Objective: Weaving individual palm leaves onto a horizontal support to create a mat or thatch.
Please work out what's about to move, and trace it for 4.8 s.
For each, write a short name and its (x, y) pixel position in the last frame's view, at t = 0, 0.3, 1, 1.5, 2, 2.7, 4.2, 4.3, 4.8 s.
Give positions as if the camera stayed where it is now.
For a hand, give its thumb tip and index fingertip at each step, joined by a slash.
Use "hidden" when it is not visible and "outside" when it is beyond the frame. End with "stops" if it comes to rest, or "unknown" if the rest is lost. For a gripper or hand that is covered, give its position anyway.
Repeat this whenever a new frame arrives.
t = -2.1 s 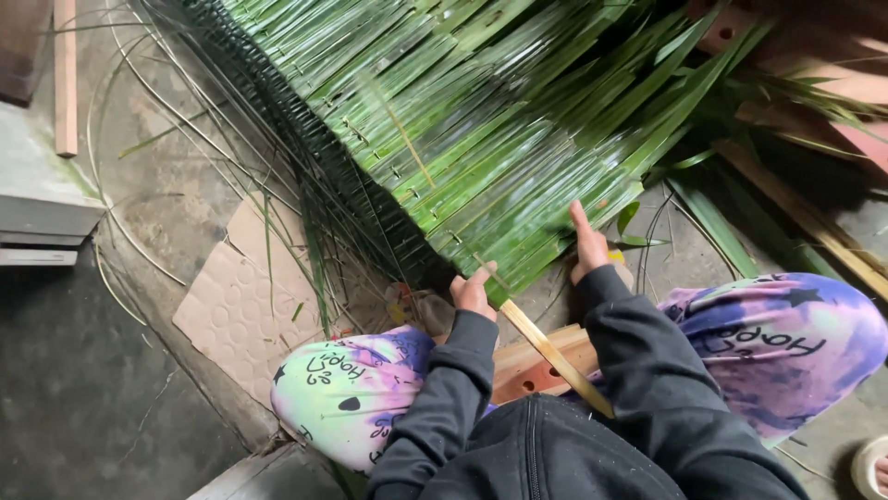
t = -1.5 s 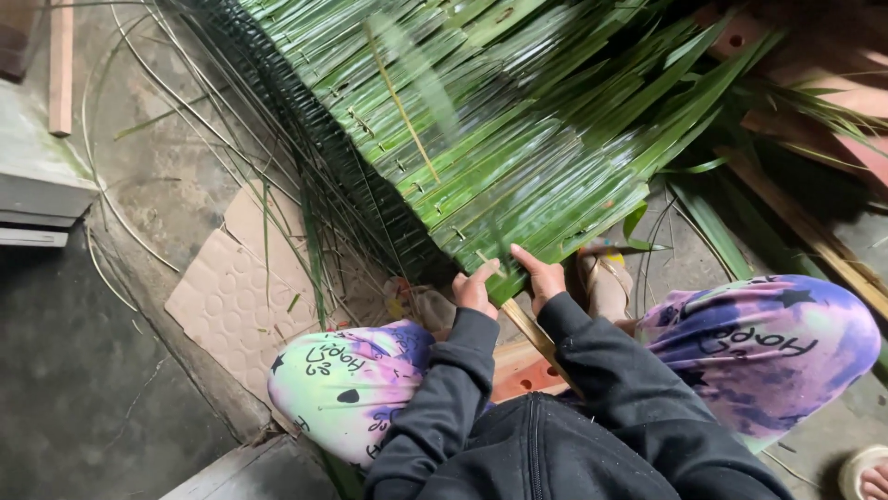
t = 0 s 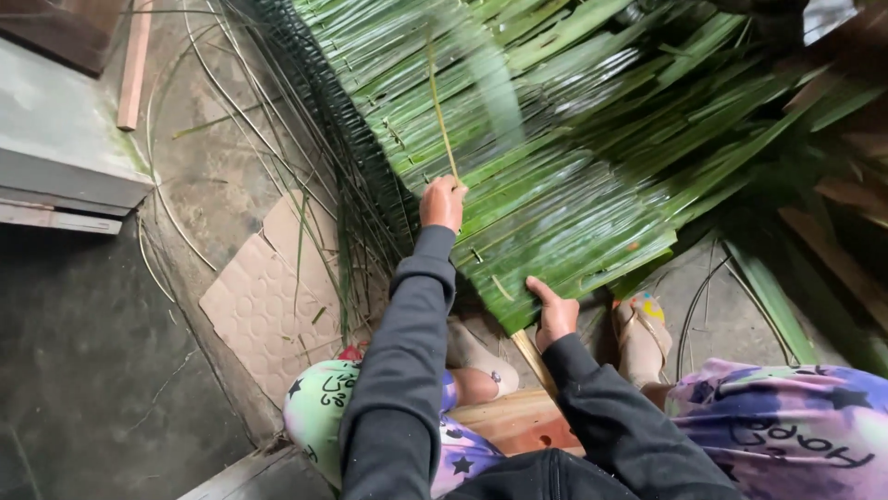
thin yellow-green stitching strip: (438, 104) (310, 151) (618, 442) (628, 425) (661, 445) (630, 430) (625, 390) (633, 387) (633, 384)
left hand: (468, 191)/(458, 189) (436, 174)/(436, 183) (491, 283)/(484, 287) (484, 283)/(480, 291) (488, 285)/(480, 288) (470, 289)/(478, 281) (500, 322)/(503, 314) stops

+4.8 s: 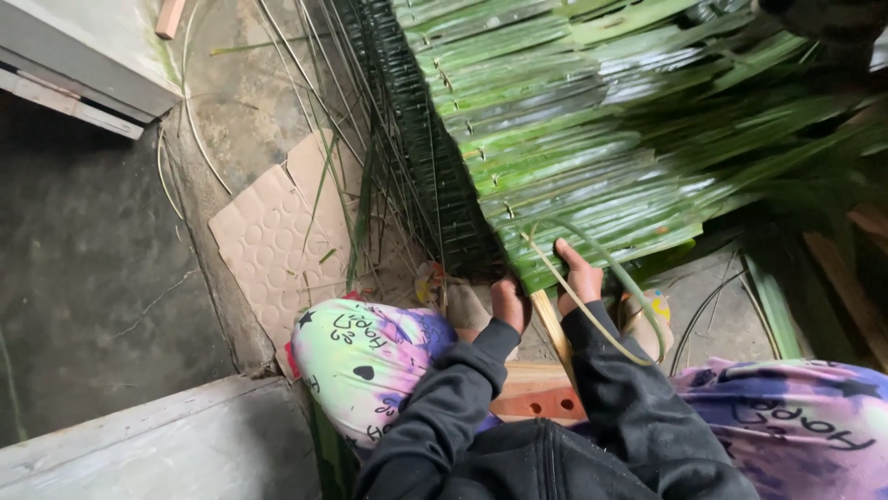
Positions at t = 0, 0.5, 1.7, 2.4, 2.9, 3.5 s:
thin yellow-green stitching strip: (652, 361) (616, 346) (465, 161) (408, 127) (515, 162) (529, 155)
left hand: (524, 281)/(528, 277) (543, 258)/(537, 261) (395, 19)/outside (272, 59)/(269, 69) (528, 184)/(520, 189) (555, 255)/(540, 266)

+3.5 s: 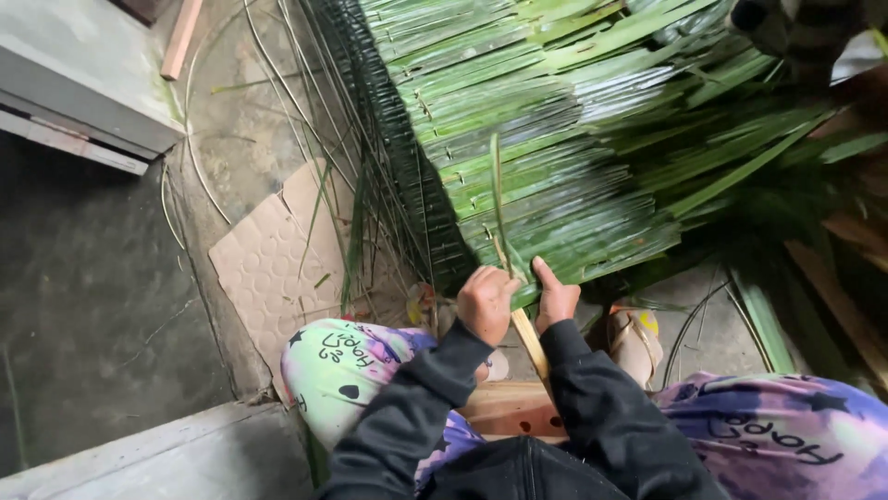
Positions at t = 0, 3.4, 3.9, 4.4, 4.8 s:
long green palm leaf: hidden (319, 386) (252, 368) (254, 356) (391, 354)
left hand: (525, 276)/(512, 287) (338, 400)/(327, 401) (259, 365)/(266, 367) (255, 380)/(262, 371) (331, 389)/(332, 384)

